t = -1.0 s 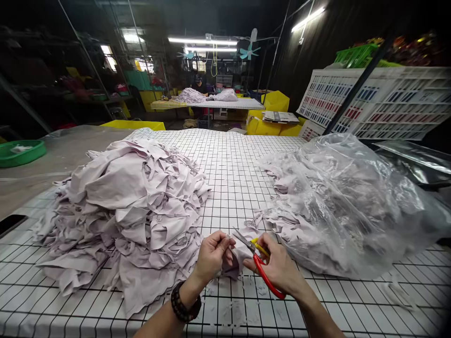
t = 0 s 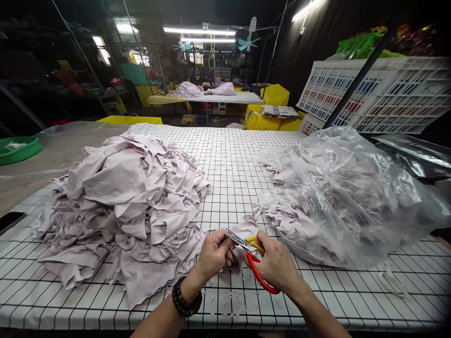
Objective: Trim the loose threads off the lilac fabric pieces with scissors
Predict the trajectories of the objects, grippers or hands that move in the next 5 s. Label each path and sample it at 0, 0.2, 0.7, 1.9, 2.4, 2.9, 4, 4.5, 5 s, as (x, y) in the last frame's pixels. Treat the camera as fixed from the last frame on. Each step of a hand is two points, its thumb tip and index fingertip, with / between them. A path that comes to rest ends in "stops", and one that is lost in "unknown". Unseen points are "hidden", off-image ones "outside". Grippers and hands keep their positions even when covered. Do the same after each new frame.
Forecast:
red and yellow scissors: (252, 251) (252, 251) (282, 245) (223, 290) (246, 241) (272, 241) (275, 246) (264, 253) (261, 254)
lilac fabric piece: (241, 238) (241, 238) (243, 242) (249, 239) (243, 241) (255, 241) (251, 253) (248, 258) (244, 259)
left hand: (235, 237)/(233, 247) (235, 237)/(234, 247) (241, 254)/(233, 241) (242, 248)/(237, 251) (228, 236)/(228, 243) (228, 244)/(226, 242) (241, 232)/(247, 242) (245, 239)/(246, 248) (244, 240)/(244, 248)
right hand: (247, 254)/(260, 251) (246, 253)/(260, 251) (270, 241)/(280, 243) (227, 294)/(229, 284) (248, 241)/(251, 238) (269, 243)/(276, 240) (261, 245)/(272, 243) (259, 260)/(271, 253) (258, 259)/(268, 255)

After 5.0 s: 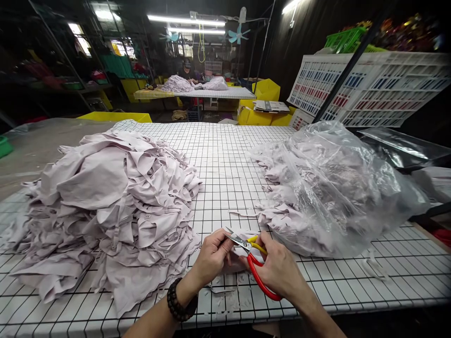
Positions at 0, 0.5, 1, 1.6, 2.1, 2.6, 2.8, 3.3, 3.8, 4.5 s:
red and yellow scissors: (252, 252) (253, 252) (255, 237) (257, 229) (251, 234) (261, 239) (256, 246) (254, 248) (253, 247) (253, 252)
lilac fabric piece: (236, 257) (235, 259) (226, 231) (222, 232) (215, 230) (221, 229) (219, 230) (216, 229) stops
left hand: (235, 239)/(236, 246) (233, 238)/(236, 246) (208, 213)/(211, 215) (240, 251)/(235, 254) (235, 240)/(239, 246) (229, 228)/(235, 235) (232, 228)/(235, 236) (235, 234)/(240, 241) (235, 234)/(240, 243) (233, 234)/(238, 245)
right hand: (250, 257)/(260, 251) (248, 252)/(262, 252) (253, 242)/(260, 239) (248, 229)/(255, 228) (242, 245)/(248, 233) (248, 242)/(257, 238) (247, 253)/(261, 248) (247, 257)/(259, 247) (246, 257)/(259, 248) (244, 256)/(260, 254)

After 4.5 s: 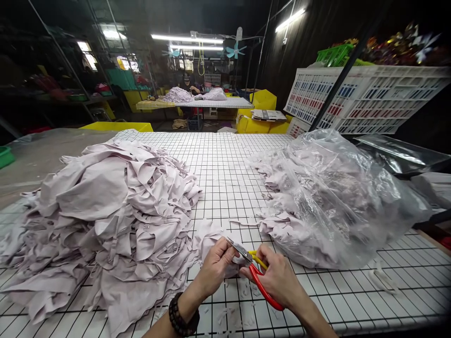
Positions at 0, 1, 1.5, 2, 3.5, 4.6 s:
red and yellow scissors: (254, 263) (260, 227) (256, 307) outside (247, 202) (260, 256)
lilac fabric piece: hidden hidden (265, 257) (271, 300) (254, 247) (245, 265)
right hand: (246, 268)/(262, 264) (270, 233)/(266, 227) (262, 319)/(260, 302) (303, 333)/(297, 333) (240, 208)/(246, 199) (252, 266)/(264, 255)

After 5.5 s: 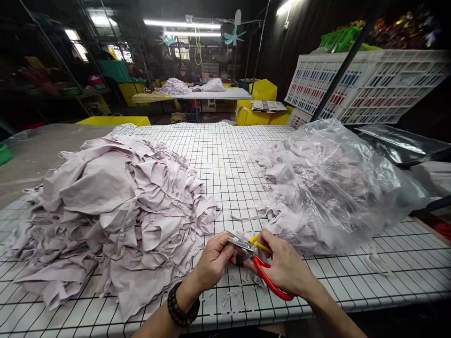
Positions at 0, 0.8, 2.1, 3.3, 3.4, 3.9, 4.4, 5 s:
red and yellow scissors: (257, 253) (255, 255) (268, 252) (244, 238) (250, 234) (243, 240) (256, 238) (252, 250)
lilac fabric piece: (241, 255) (240, 256) (237, 248) (212, 239) (214, 238) (224, 252) (235, 257) (237, 260)
left hand: (235, 244)/(239, 255) (233, 245)/(238, 255) (200, 227)/(204, 236) (233, 242)/(236, 256) (236, 240)/(241, 254) (231, 237)/(235, 242) (226, 233)/(230, 241) (233, 240)/(236, 245)
right hand: (252, 263)/(265, 253) (250, 262)/(264, 257) (258, 257)/(266, 248) (241, 241)/(247, 235) (239, 238)/(247, 233) (234, 244)/(243, 233) (243, 244)/(251, 236) (246, 257)/(255, 246)

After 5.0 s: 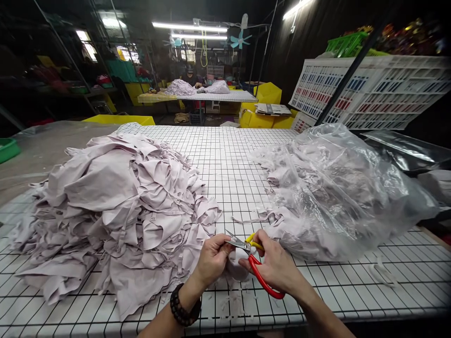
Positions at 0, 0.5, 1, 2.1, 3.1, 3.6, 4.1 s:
red and yellow scissors: (253, 253) (254, 255) (253, 256) (259, 255) (239, 224) (212, 321) (246, 245)
lilac fabric piece: (237, 264) (236, 268) (236, 269) (188, 190) hidden hidden hidden
lilac fabric piece: hidden hidden hidden hidden hidden (266, 247) (250, 271)
left hand: (234, 243)/(238, 248) (235, 245)/(238, 251) (235, 245)/(238, 251) (202, 196)/(196, 184) (211, 202)/(211, 208) (249, 257)/(252, 266) (240, 297)/(238, 311)
right hand: (247, 261)/(257, 250) (251, 261)/(259, 252) (249, 258)/(261, 255) (247, 257)/(259, 258) (243, 226)/(242, 221) (213, 334)/(216, 318) (249, 256)/(248, 245)

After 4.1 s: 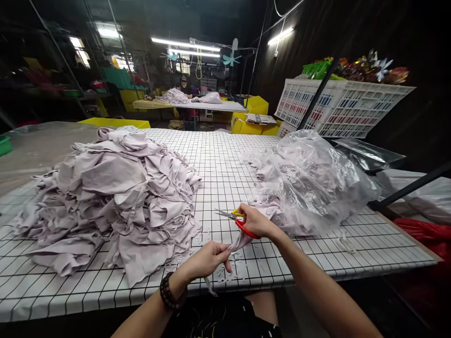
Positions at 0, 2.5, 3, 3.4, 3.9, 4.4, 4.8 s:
red and yellow scissors: (237, 219) (229, 193) (235, 203) (240, 212) (247, 224) stops
lilac fabric piece: (241, 236) (214, 198) (213, 205) (212, 210) (212, 217) stops
right hand: (241, 226)/(240, 219) (225, 196)/(232, 192) unknown

